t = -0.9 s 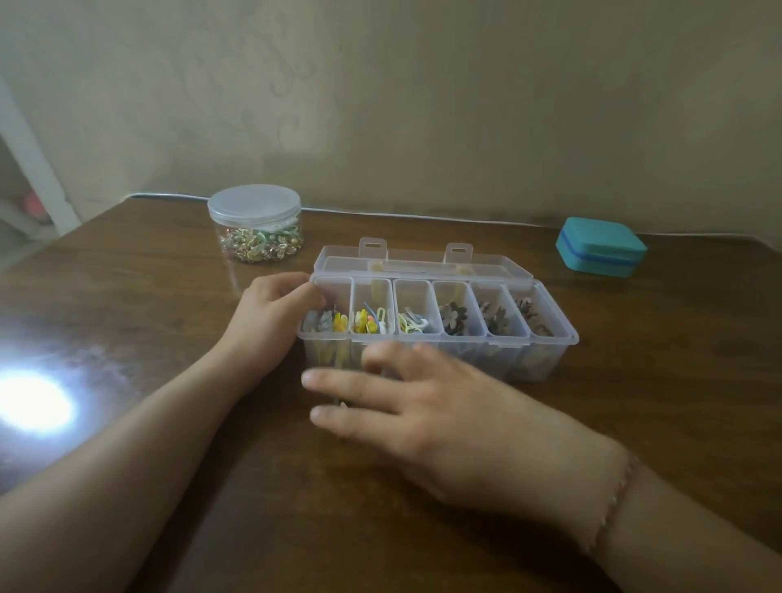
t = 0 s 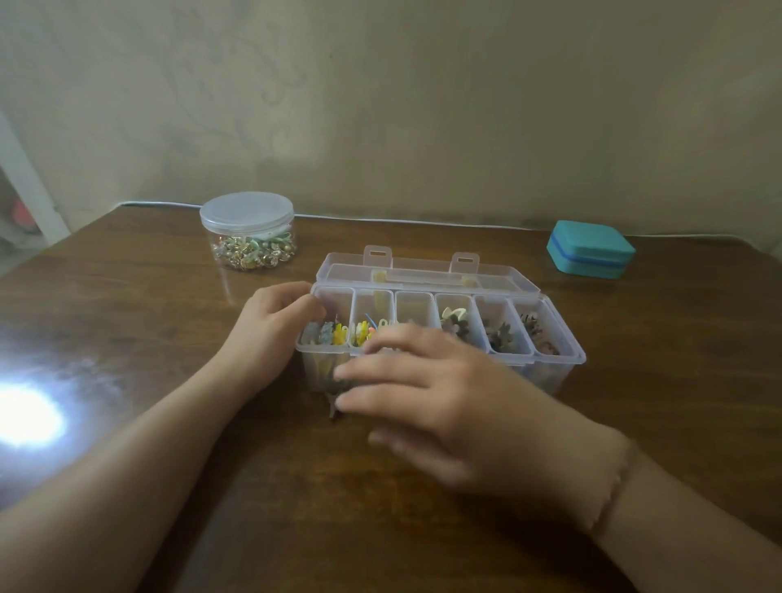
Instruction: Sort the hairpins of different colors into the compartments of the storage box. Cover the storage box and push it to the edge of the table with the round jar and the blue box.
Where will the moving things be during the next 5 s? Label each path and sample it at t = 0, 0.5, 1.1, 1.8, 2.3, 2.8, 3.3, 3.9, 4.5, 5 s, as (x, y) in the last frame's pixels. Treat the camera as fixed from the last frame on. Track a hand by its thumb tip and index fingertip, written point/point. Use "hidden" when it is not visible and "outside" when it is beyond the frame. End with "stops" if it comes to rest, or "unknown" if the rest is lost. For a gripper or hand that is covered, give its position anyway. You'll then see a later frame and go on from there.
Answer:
clear storage box with yellow handle: (437, 336) (437, 336) (437, 336) (437, 336) (437, 336) (437, 336) (437, 336) (437, 336) (447, 336) (455, 350)
gray-brown claw hair clip: hidden hidden hidden outside (556, 530) (424, 328) hidden hidden hidden hidden
left hand: (322, 307)/(345, 318) (327, 308)/(349, 320) (325, 306)/(350, 315) (326, 309)/(346, 325) (332, 311)/(347, 332) (326, 282)/(341, 286) (329, 282)/(343, 287) (335, 284)/(339, 281) (337, 292)/(330, 243) (366, 340)/(334, 323)
right hand: (378, 420)/(349, 395) (379, 406)/(358, 421) (406, 403)/(387, 410) (516, 365)/(519, 369) (515, 543)/(516, 525) (489, 248)/(484, 256) (419, 304)/(410, 306) (495, 276)/(506, 282) (550, 264)/(571, 245) (561, 354)/(544, 329)

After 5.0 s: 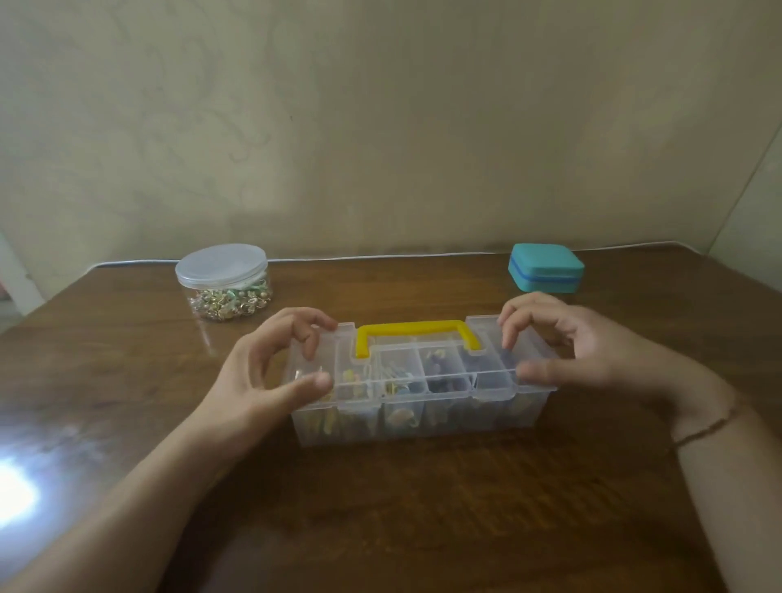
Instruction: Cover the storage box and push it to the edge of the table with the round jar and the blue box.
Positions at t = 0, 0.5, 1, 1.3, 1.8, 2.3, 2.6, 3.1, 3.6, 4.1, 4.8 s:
clear storage box with yellow handle: (418, 381) (416, 381) (417, 354) (421, 349) (405, 276) (393, 243) stops
round clear jar of beads: (225, 282) (225, 282) (225, 282) (225, 282) (225, 282) (225, 282) (225, 282) (229, 277) (339, 194) (348, 206) (348, 206)
left hand: (337, 382)/(309, 368) (360, 411)/(319, 366) (361, 383)/(336, 337) (351, 390)/(315, 330) (355, 283)/(327, 253) (348, 243)/(325, 222) (311, 250)/(293, 203) (232, 294)/(193, 267) (343, 204)/(307, 187) (400, 230)/(381, 195) (533, 279)/(515, 251)
right hand: (512, 375)/(500, 352) (488, 416)/(494, 369) (481, 378)/(482, 331) (506, 369)/(507, 322) (469, 281)/(474, 256) (443, 242)/(446, 224) (429, 240)/(440, 202) (241, 299)/(265, 242) (350, 213)/(368, 162) (464, 227)/(491, 201) (548, 275)/(566, 243)

